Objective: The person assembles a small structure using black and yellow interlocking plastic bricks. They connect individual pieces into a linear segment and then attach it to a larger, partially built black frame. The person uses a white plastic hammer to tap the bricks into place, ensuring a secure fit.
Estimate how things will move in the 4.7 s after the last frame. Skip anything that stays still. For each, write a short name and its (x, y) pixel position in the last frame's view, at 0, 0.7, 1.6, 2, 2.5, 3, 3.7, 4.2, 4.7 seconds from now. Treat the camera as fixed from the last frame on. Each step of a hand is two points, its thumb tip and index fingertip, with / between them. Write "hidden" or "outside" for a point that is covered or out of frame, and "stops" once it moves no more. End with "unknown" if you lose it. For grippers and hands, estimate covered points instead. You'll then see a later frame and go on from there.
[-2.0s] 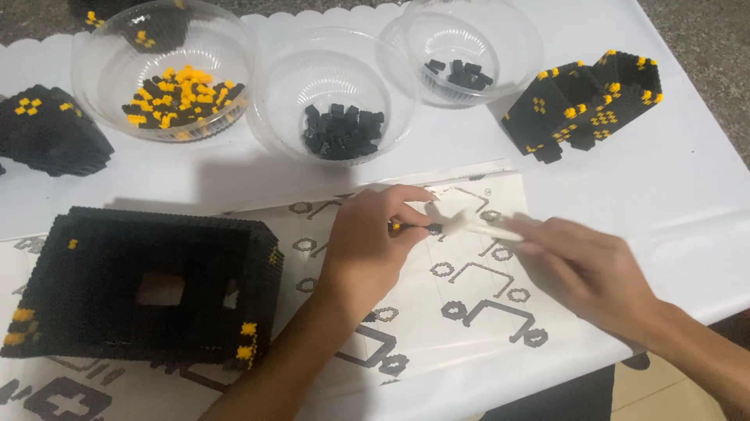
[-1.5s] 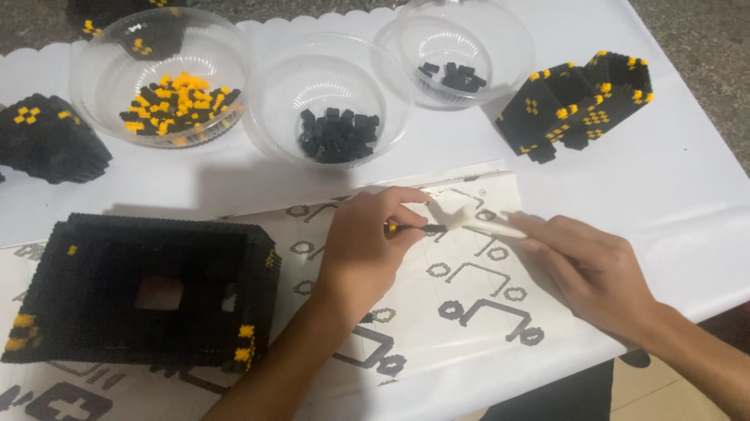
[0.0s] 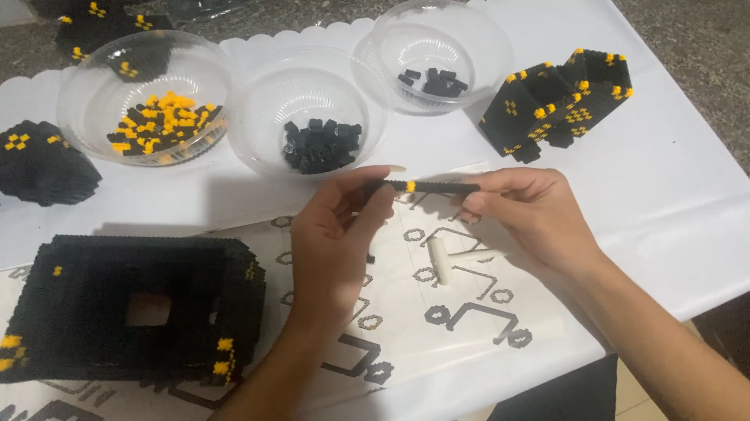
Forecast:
L-shaped black brick strip with yellow mark: (411, 187) (406, 180) (404, 178) (405, 178) (404, 178) (373, 182) (344, 170) (350, 171) (351, 172)
left hand: (388, 195)/(387, 175) (385, 188)/(378, 172) (381, 187)/(372, 165) (383, 188)/(374, 166) (382, 189)/(371, 166) (351, 187)/(351, 166) (318, 185)/(333, 177) (326, 183)/(337, 174) (328, 186)/(331, 176)
right hand: (468, 200)/(464, 195) (469, 193)/(463, 186) (492, 159)/(489, 149) (484, 169)/(480, 156) (483, 178)/(485, 152) (351, 73)/(354, 61) (174, 88)/(166, 102) (175, 92)/(180, 102) (151, 73)/(150, 79)

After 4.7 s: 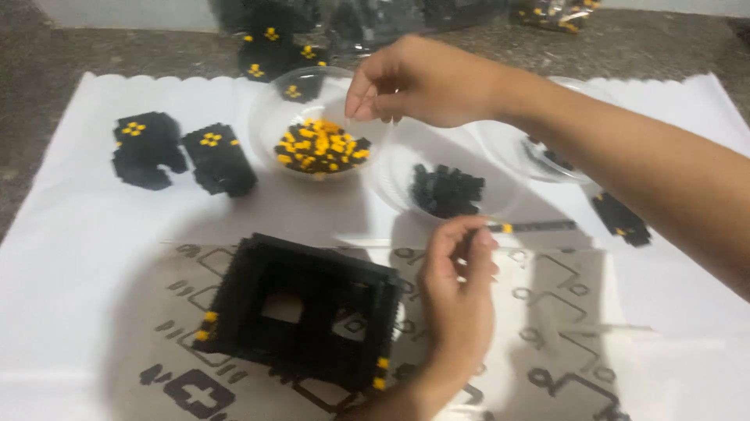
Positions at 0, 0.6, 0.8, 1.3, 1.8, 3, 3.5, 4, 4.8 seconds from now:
L-shaped black brick strip with yellow mark: (507, 228) (529, 240) (539, 244) (501, 234) (501, 238) (534, 225) (536, 224) (505, 261) (500, 275)
tiny black brick: hidden (613, 197) (602, 210) (557, 235) (555, 234) (582, 211) (585, 209) (566, 245) (572, 239)
left hand: (483, 235)/(484, 226) (519, 240)/(521, 238) (529, 245)/(527, 241) (520, 242)/(506, 227) (521, 245)/(512, 227) (503, 233)/(499, 212) (512, 242)/(501, 214) (541, 257)/(539, 238) (542, 264)/(538, 252)
right hand: (360, 113)/(354, 117) (616, 208)/(625, 199) (614, 222)/(609, 208) (564, 246)/(557, 233) (567, 246)/(554, 230) (591, 214)/(588, 225) (593, 213)/(589, 223) (578, 250)/(570, 247) (581, 245)/(562, 229)

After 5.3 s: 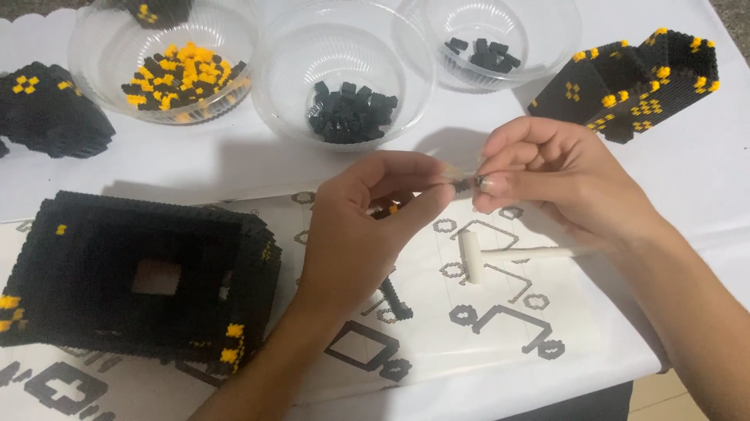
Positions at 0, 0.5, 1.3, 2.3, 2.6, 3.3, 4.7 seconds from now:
white plastic hammer: (504, 255) (504, 255) (504, 255) (504, 255) (504, 255) (504, 255) (545, 188)
L-shaped black brick strip with yellow mark: (394, 209) (397, 210) (398, 211) (398, 217) (397, 218) (412, 200) (413, 214)
left hand: (447, 194)/(442, 171) (452, 197)/(448, 172) (454, 195)/(447, 176) (455, 200)/(454, 183) (452, 199)/(449, 184) (443, 200)/(444, 177) (428, 216)/(441, 200)
right hand: (489, 185)/(484, 161) (487, 191)/(483, 163) (488, 190)/(482, 162) (487, 191)/(471, 174) (487, 192)/(470, 175) (484, 178)/(473, 162) (593, 227)/(570, 215)

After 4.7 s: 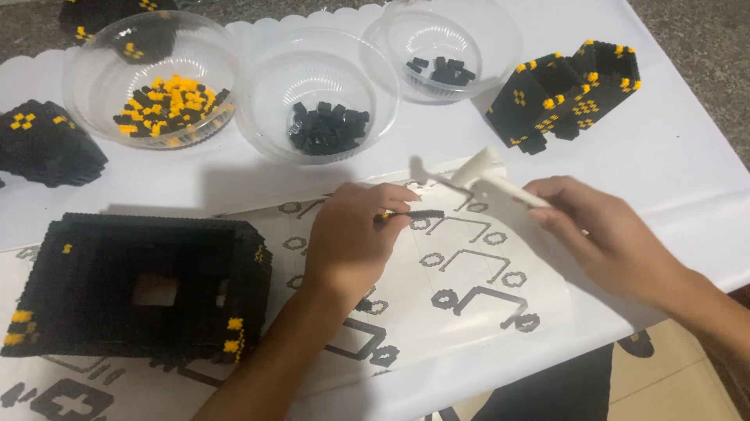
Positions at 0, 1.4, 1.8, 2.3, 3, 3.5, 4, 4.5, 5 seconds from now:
white plastic hammer: (502, 184) (477, 205) (469, 210) (483, 202) (482, 189) (443, 200) (419, 206) (492, 203) (482, 222)
left hand: (402, 216)/(412, 200) (399, 217)/(415, 204) (399, 217)/(414, 204) (400, 219)/(411, 205) (340, 251)/(368, 216) (327, 244)/(361, 213) (322, 244)/(349, 202) (321, 245)/(352, 201) (326, 239)/(358, 197)
right hand: (542, 214)/(524, 205) (526, 227)/(520, 218) (510, 232)/(510, 234) (529, 227)/(524, 222) (528, 219)/(516, 210) (481, 225)/(476, 220) (457, 229)/(458, 228) (524, 234)/(521, 224) (517, 244)/(506, 245)

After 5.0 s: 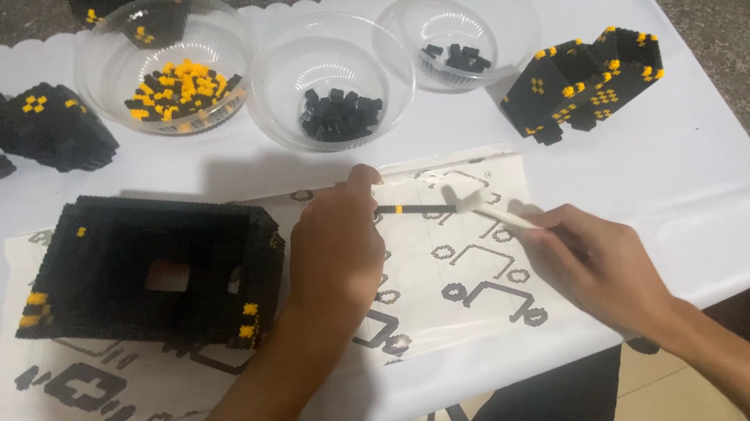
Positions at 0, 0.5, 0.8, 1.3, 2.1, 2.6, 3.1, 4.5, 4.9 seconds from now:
white plastic hammer: (495, 213) (484, 247) stops
L-shaped black brick strip with yellow mark: (398, 209) (405, 196) (410, 192) (452, 177) (422, 168) (442, 162) (355, 137) (460, 77) (442, 97)
left hand: (337, 227)/(369, 185) (362, 213)/(392, 188) (352, 213)/(399, 177) (428, 177)/(439, 158) (395, 179)/(403, 157) (430, 182)/(410, 158) (355, 153)/(349, 135) (404, 161)/(391, 134) (396, 154)/(386, 127)
right hand: (532, 235)/(519, 236) (516, 277)/(494, 238) (472, 219)/(470, 180) (516, 197)/(506, 184) (524, 179)/(525, 159) (497, 184)/(496, 180) (503, 178)/(498, 169) (509, 82)/(501, 107) (492, 98)/(482, 116)

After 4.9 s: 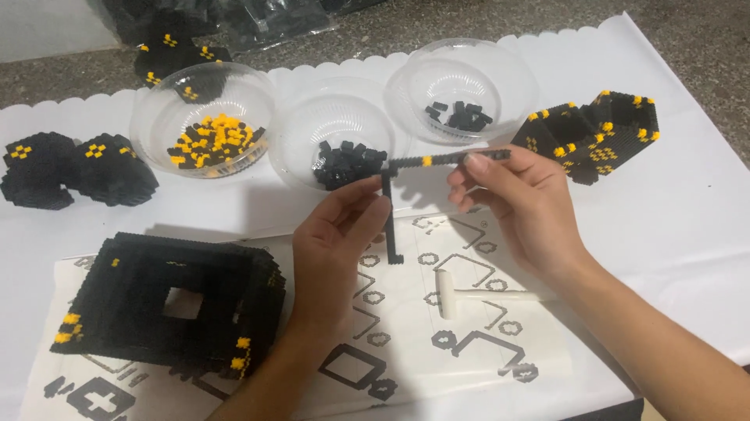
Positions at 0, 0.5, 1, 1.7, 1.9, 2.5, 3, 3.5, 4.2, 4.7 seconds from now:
L-shaped black brick strip with yellow mark: (427, 160) (412, 165) (415, 172) (432, 154) (433, 157) (456, 130) (454, 133) (447, 142) (369, 220) (372, 190)
large black brick box frame: (171, 304) (171, 304) (171, 304) (171, 304) (180, 309) (317, 269) (325, 259) outside outside outside
left hand: (383, 209)/(378, 183) (373, 202)/(370, 184) (377, 212)/(371, 196) outside/(127, 243) (133, 381)/(156, 241) (274, 277)/(258, 204) (293, 279)/(267, 203) outside outside (341, 212)/(355, 190)
right hand: (472, 163)/(464, 178) (466, 167)/(446, 181) (484, 171)/(473, 195) (491, 147)/(475, 172) (488, 148)/(469, 174) (510, 135)/(487, 147) (502, 137)/(480, 150) (495, 143)/(478, 160) (425, 204)/(405, 234) (440, 192)/(427, 218)

